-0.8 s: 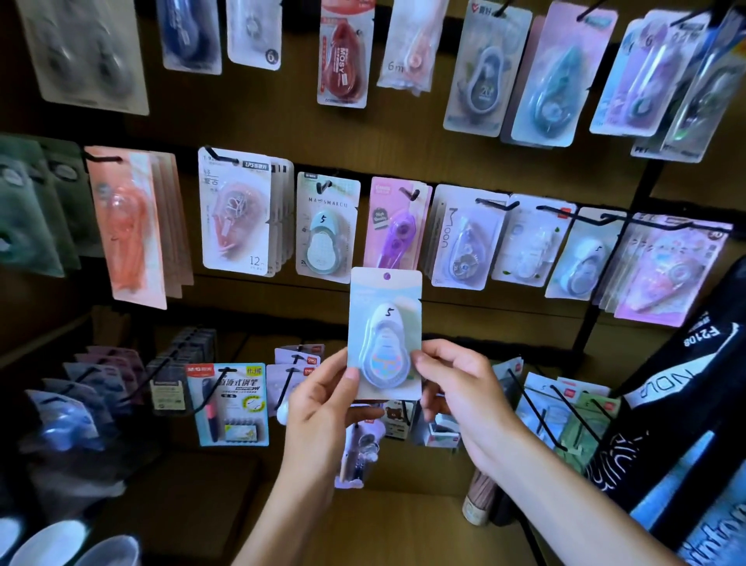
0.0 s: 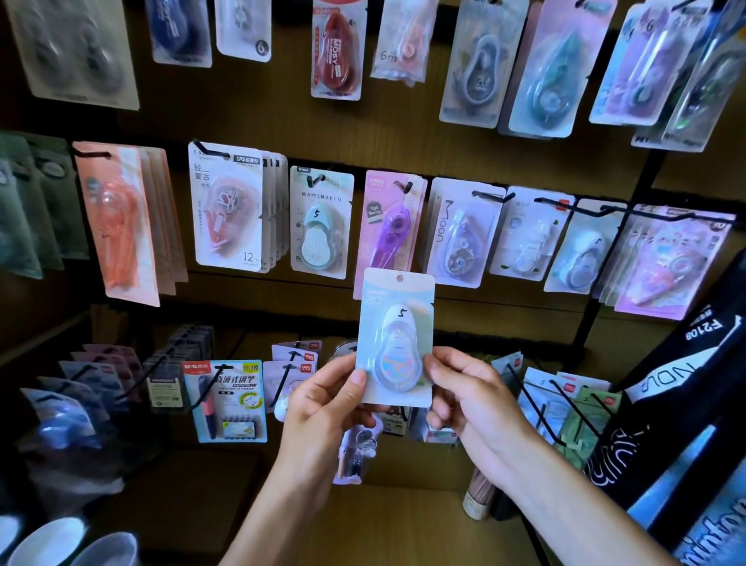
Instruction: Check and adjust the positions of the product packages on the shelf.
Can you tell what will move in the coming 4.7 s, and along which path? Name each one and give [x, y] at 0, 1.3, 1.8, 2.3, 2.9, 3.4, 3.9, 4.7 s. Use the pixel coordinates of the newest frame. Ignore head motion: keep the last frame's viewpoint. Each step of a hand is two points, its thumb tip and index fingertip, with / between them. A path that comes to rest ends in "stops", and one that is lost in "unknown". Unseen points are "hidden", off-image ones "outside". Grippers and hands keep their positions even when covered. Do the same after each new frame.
pale blue correction tape package: [395, 337] [396, 331] [390, 333] [519, 302] [419, 326] [301, 301] [362, 306] [675, 279]
left hand: [364, 376]/[374, 356] [363, 378]/[378, 356] [365, 378]/[370, 356] [396, 376]/[415, 362] [358, 379]/[375, 369] [255, 385]/[266, 367] [287, 382]/[300, 363] [411, 386]/[424, 372]
right hand: [420, 365]/[406, 358] [419, 363]/[406, 352] [420, 359]/[412, 358] [550, 333]/[536, 330] [449, 348]/[436, 346] [334, 323]/[319, 324] [394, 332]/[380, 334] [708, 310]/[695, 300]

